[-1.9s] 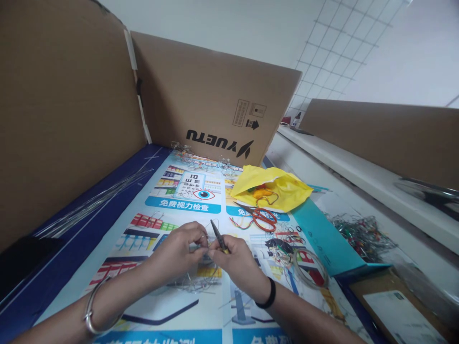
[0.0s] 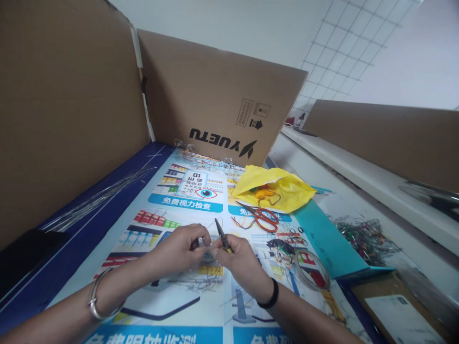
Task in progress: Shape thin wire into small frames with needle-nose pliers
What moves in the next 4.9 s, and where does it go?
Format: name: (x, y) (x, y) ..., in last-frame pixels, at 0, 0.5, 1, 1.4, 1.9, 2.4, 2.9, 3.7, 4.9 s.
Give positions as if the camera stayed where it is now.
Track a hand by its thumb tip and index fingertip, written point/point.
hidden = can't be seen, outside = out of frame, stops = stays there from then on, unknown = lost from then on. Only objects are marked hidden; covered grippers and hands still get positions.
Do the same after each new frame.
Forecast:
needle-nose pliers: (224, 240) (223, 241) (222, 243) (223, 240) (224, 240) (227, 239) (231, 234) (229, 239) (234, 230)
thin silver wire frame: (207, 250) (207, 251) (206, 253) (207, 255) (209, 254) (206, 248) (204, 242) stops
left hand: (204, 249)/(208, 250) (205, 248)/(209, 251) (202, 249)/(208, 253) (201, 251)/(205, 256) (201, 250)/(206, 254) (197, 247)/(202, 248) (197, 239)/(200, 243) (195, 237)/(199, 242) (199, 234)/(198, 238)
right hand: (214, 251)/(215, 254) (213, 251)/(214, 254) (212, 251)/(214, 255) (217, 249)/(213, 249) (218, 249)/(216, 251) (226, 240)/(226, 241) (230, 236)/(231, 242) (222, 242)/(232, 253) (229, 234)/(231, 231)

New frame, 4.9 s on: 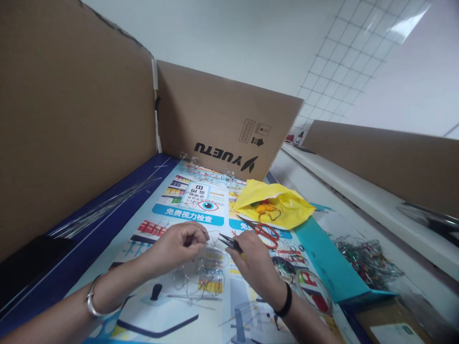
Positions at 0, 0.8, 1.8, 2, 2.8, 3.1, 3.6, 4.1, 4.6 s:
needle-nose pliers: (235, 245) (228, 253) (226, 259) (225, 262) (224, 264) (225, 262) (227, 256) (225, 253) (225, 253)
thin silver wire frame: (205, 257) (206, 262) (206, 264) (205, 267) (204, 269) (204, 269) (205, 265) (205, 258) (205, 259)
left hand: (201, 246)/(200, 250) (198, 257)/(200, 260) (198, 258)/(202, 261) (199, 259)/(201, 264) (197, 263)/(201, 269) (196, 264)/(201, 273) (197, 259)/(201, 268) (200, 250)/(202, 256) (199, 250)/(199, 258)
right hand: (230, 248)/(232, 245) (234, 252)/(229, 251) (232, 255)/(230, 256) (231, 256)/(229, 256) (229, 258)/(229, 260) (230, 257)/(228, 260) (228, 255)/(226, 257) (229, 254)/(229, 254) (231, 253)/(227, 245)

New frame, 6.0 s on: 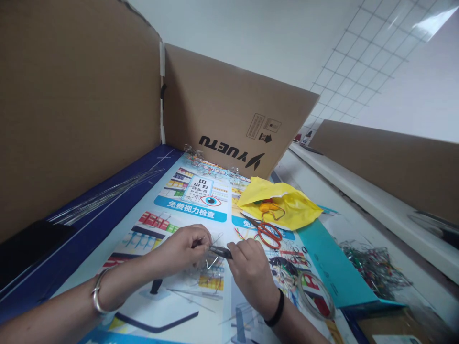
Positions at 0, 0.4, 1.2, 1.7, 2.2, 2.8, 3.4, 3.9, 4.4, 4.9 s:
thin silver wire frame: (210, 258) (210, 257) (209, 260) (206, 259) (206, 258) (208, 257) (209, 258) (208, 244) stops
left hand: (204, 249)/(205, 256) (203, 249)/(204, 255) (203, 253)/(203, 259) (205, 255)/(207, 254) (199, 253)/(204, 257) (199, 249)/(202, 255) (208, 252)/(209, 253) (202, 238)/(203, 244) stops
right hand: (231, 255)/(227, 246) (231, 254)/(229, 252) (230, 255)/(228, 252) (222, 261)/(226, 265) (220, 263)/(225, 268) (230, 258)/(230, 255) (224, 260)/(224, 262) (232, 251)/(229, 249) (228, 248)/(226, 244) (228, 249)/(225, 243)

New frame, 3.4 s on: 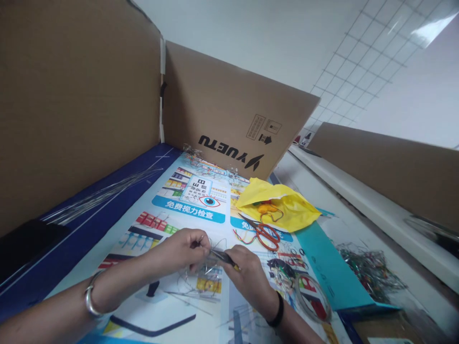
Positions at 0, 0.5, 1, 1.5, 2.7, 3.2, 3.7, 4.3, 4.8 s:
needle-nose pliers: (227, 258) (227, 249) (223, 248) (222, 247) (225, 252) (226, 257) (224, 260) (225, 260) (228, 257)
thin silver wire frame: (207, 260) (207, 246) (206, 246) (206, 246) (208, 249) (204, 261) (201, 266) (203, 265) (201, 260)
left hand: (206, 254)/(208, 255) (201, 240)/(201, 246) (201, 235)/(202, 243) (202, 237)/(204, 245) (203, 245)/(203, 247) (201, 255)/(202, 258) (203, 260)/(202, 263) (204, 257)/(203, 261) (203, 253)/(201, 259)
right hand: (223, 261)/(223, 264) (231, 253)/(228, 251) (227, 250)/(225, 246) (227, 251)/(224, 245) (228, 253)/(228, 256) (230, 258)/(226, 258) (226, 259)/(223, 261) (226, 260)/(222, 261) (224, 261)/(226, 267)

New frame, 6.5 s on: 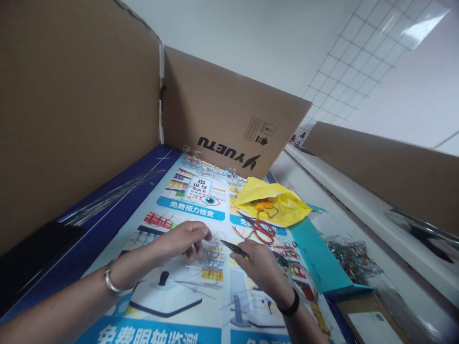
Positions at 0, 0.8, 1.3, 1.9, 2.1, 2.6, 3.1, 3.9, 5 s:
needle-nose pliers: (237, 249) (236, 256) (235, 260) (234, 262) (231, 265) (229, 263) stops
left hand: (214, 230)/(211, 241) (213, 229)/(212, 239) (213, 236)/(214, 244) (213, 234)/(212, 243) (214, 234)/(212, 243) (212, 234)/(212, 241) (213, 233)/(212, 242) (206, 241)/(214, 233) (198, 227)/(206, 228)
right hand: (234, 253)/(240, 261) (234, 262)/(241, 268) (233, 266)/(239, 270) (232, 271)/(240, 275) (228, 276)/(237, 282) (228, 272)/(236, 277) (227, 273)/(237, 278) (225, 274)/(235, 278) (227, 270)/(239, 274)

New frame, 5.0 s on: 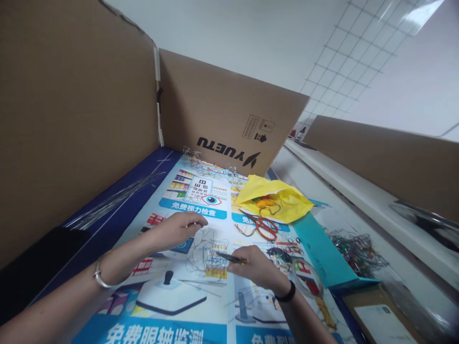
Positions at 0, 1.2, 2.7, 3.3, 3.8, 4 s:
needle-nose pliers: (232, 258) (231, 256) (224, 249) (235, 235) (224, 239) (225, 238)
left hand: (199, 226)/(208, 227) (197, 233)/(207, 236) (203, 246)/(217, 238) (206, 223)/(207, 226) stops
right hand: (230, 268)/(242, 271) (229, 264)/(239, 269) (224, 258)/(230, 259) (229, 241)/(234, 249) (213, 246)/(213, 239) (216, 245)/(216, 239)

